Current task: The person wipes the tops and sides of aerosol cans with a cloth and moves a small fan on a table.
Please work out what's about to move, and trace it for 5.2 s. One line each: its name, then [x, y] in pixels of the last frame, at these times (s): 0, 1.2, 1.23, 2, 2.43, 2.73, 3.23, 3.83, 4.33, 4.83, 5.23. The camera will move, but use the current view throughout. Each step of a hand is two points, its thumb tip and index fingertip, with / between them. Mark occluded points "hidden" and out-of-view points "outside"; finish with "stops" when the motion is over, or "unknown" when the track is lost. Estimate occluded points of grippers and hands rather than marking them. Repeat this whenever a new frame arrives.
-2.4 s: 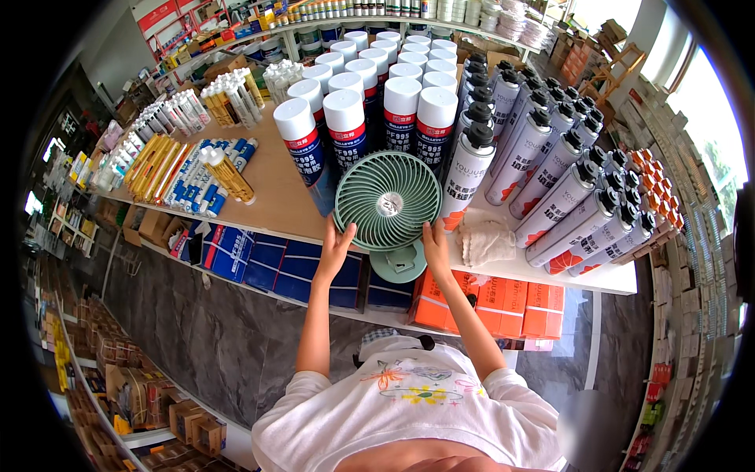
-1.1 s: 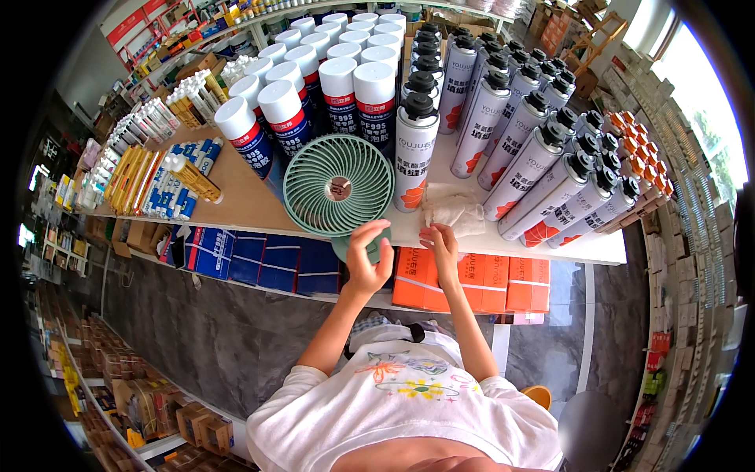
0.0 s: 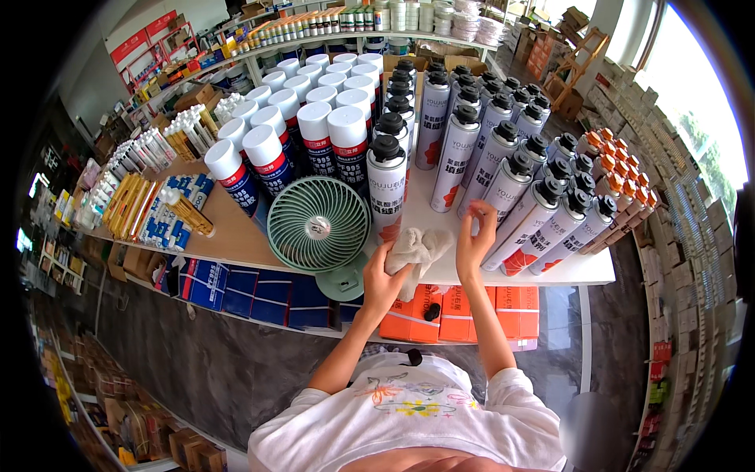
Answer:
off-white cloth: [415, 255] [377, 258] [376, 256] [385, 246] [385, 246] [387, 252] [435, 267] [431, 274] [428, 284] [415, 273] [430, 294]
white aerosol can with black cap: [454, 160] [445, 186] [442, 188] [467, 219] stops
left hand: [411, 264]/[398, 245] [378, 271]/[360, 251] [376, 268]/[357, 248] [385, 258]/[367, 237] [382, 252]/[367, 234] [376, 250]/[369, 235] [436, 296]/[429, 264] [425, 284]/[421, 260] [429, 313]/[427, 297] [415, 250]/[410, 230] [412, 271]/[424, 269]
right hand: [464, 213]/[471, 206] [433, 190]/[466, 176] [430, 194]/[462, 179] [447, 231]/[480, 215] [447, 230]/[478, 210] [460, 239]/[500, 222] [469, 255]/[434, 246] [462, 260]/[436, 254] [454, 262]/[432, 257] [455, 273]/[433, 264] [471, 275]/[449, 270]

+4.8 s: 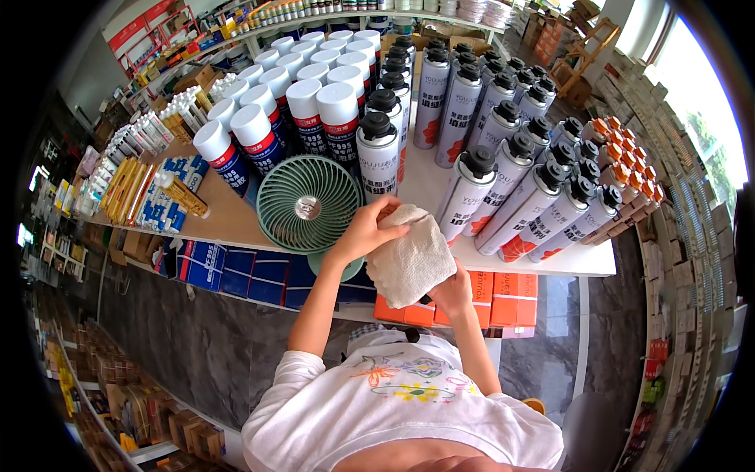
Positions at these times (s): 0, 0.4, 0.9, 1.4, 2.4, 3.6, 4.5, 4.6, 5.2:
off-white cloth: [409, 256] [424, 278] [387, 247] [409, 267] [502, 154] [474, 143] [453, 144] [443, 152] [455, 167]
left hand: [409, 232]/[405, 211] [407, 254]/[420, 251] [393, 255]/[384, 234] [407, 270]/[403, 243] [475, 163]/[493, 128] [486, 149]/[471, 117] [460, 144]/[454, 118] [452, 154]/[445, 130] [459, 181]/[448, 164]
right hand: [451, 257]/[428, 247] [467, 260]/[444, 255] [458, 255]/[439, 247] [419, 281]/[427, 248] [439, 203]/[488, 179] [435, 197]/[476, 176] [434, 199]/[476, 177] stops

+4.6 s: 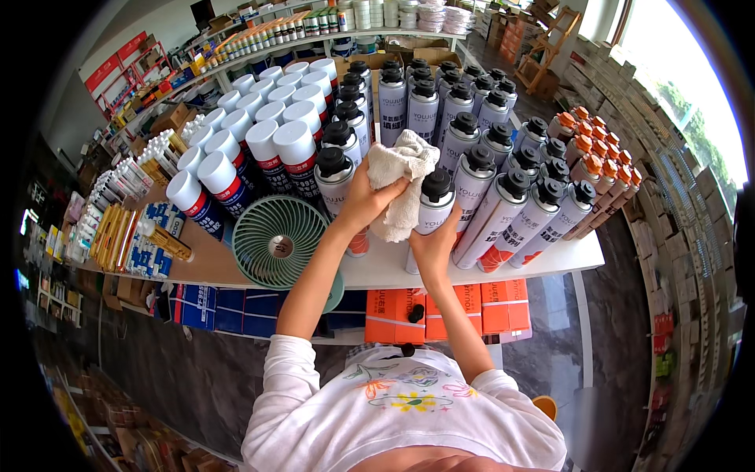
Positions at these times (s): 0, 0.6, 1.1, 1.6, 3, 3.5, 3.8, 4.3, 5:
off-white cloth: [401, 177] [414, 191] [410, 186] [421, 186] [411, 190] [388, 189] [426, 185] [388, 187] [409, 189]
white aerosol can with black cap: [431, 217] [433, 225] [434, 221] [436, 221] [430, 220] [428, 218] [423, 223] [421, 221] [416, 228]
left hand: [410, 178]/[401, 155] [420, 204]/[405, 189] [419, 191]/[399, 176] [425, 198]/[407, 181] [423, 205]/[405, 181] [407, 197]/[393, 172] [426, 203]/[412, 180] [400, 201]/[384, 177] [410, 208]/[399, 182]
right hand: [402, 221]/[442, 195] [405, 219]/[447, 196] [405, 220]/[446, 197] [409, 218]/[451, 199] [396, 227]/[439, 195] [394, 226]/[438, 194] [391, 225]/[437, 197] [408, 226]/[430, 185] [393, 224]/[428, 197]

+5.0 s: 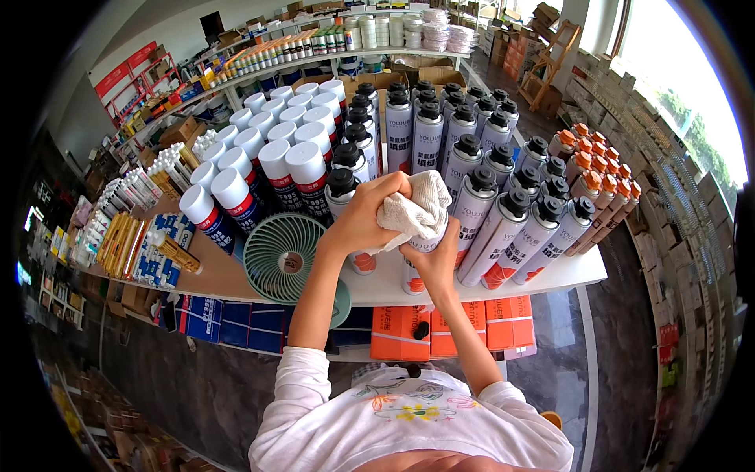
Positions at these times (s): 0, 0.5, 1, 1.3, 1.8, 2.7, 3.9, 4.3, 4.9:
off-white cloth: [415, 209] [421, 211] [382, 206] [395, 209] [433, 218] [404, 207] [439, 219] [399, 214] [427, 218]
white aerosol can with black cap: [422, 247] [420, 248] [420, 244] [422, 246] [417, 254] [415, 248] [415, 259] [415, 254] [410, 255]
left hand: [417, 226]/[406, 202] [418, 223]/[409, 201] [393, 228]/[371, 201] [404, 235]/[387, 200] [427, 228]/[421, 207] [401, 227]/[397, 197] [431, 230]/[426, 208] [398, 232]/[390, 206] [421, 230]/[414, 208]
right hand: [400, 243]/[434, 217] [406, 241]/[436, 215] [402, 244]/[436, 205] [405, 248]/[422, 208] [395, 245]/[428, 220] [396, 241]/[431, 213] [395, 245]/[430, 220] [398, 247]/[424, 217] [388, 257]/[423, 222]

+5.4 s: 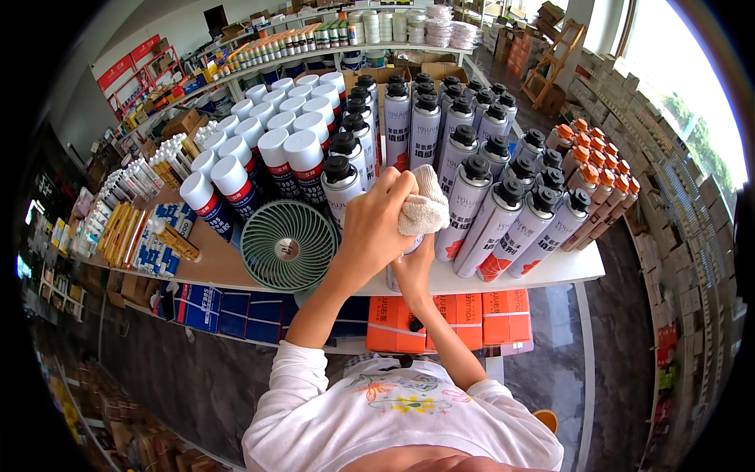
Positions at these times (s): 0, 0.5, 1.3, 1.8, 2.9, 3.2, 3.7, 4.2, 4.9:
off-white cloth: [423, 205] [348, 202] [414, 209] [409, 214] [361, 207] [362, 201] [368, 208] [374, 202] [365, 214]
left hand: [413, 219]/[408, 194] [363, 216]/[346, 188] [402, 222]/[408, 187] [400, 223]/[397, 197] [374, 215]/[356, 194] [378, 205]/[367, 185] [385, 210]/[362, 200] [387, 219]/[363, 195] [379, 217]/[357, 203]
right hand: [382, 240]/[417, 214] [381, 240]/[413, 217] [380, 239]/[399, 204] [378, 237]/[403, 205] [374, 233]/[409, 205] [374, 242]/[404, 208] [389, 248]/[406, 207] [396, 259]/[410, 202] [394, 256]/[435, 205]

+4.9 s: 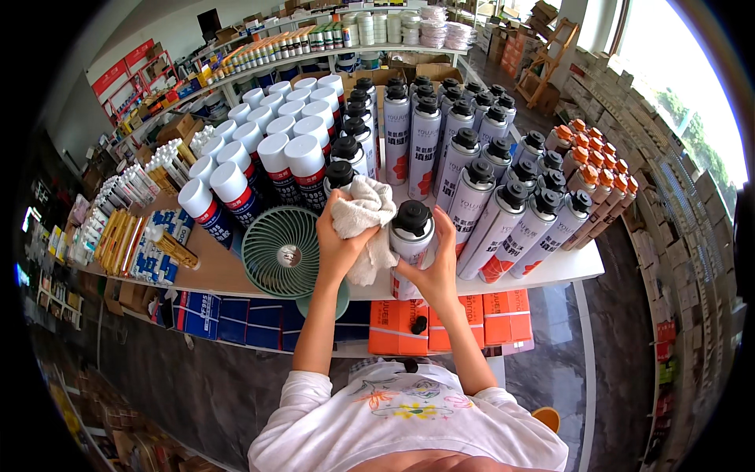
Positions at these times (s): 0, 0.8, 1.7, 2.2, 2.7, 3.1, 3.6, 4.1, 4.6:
off-white cloth: [365, 221] [379, 206] [395, 197] [387, 207] [365, 271] [399, 256] [411, 251] [407, 255] [416, 283]
white aerosol can with black cap: [409, 248] [411, 250] [420, 246] [420, 241] [415, 246] [417, 240] stops
left hand: [378, 224]/[356, 210] [396, 211]/[369, 196] [409, 198]/[396, 177] [404, 207]/[384, 192] [375, 277]/[356, 265] [409, 265]/[401, 242] [425, 264]/[428, 247] [424, 266]/[424, 252] [424, 294]/[428, 280]
right hand: [395, 261]/[434, 209] [391, 259]/[423, 217] [407, 259]/[417, 209] [406, 254]/[423, 205] [454, 211]/[450, 180] [416, 204]/[407, 204] [423, 200]/[420, 203] [427, 195]/[424, 196] [423, 195]/[422, 190]

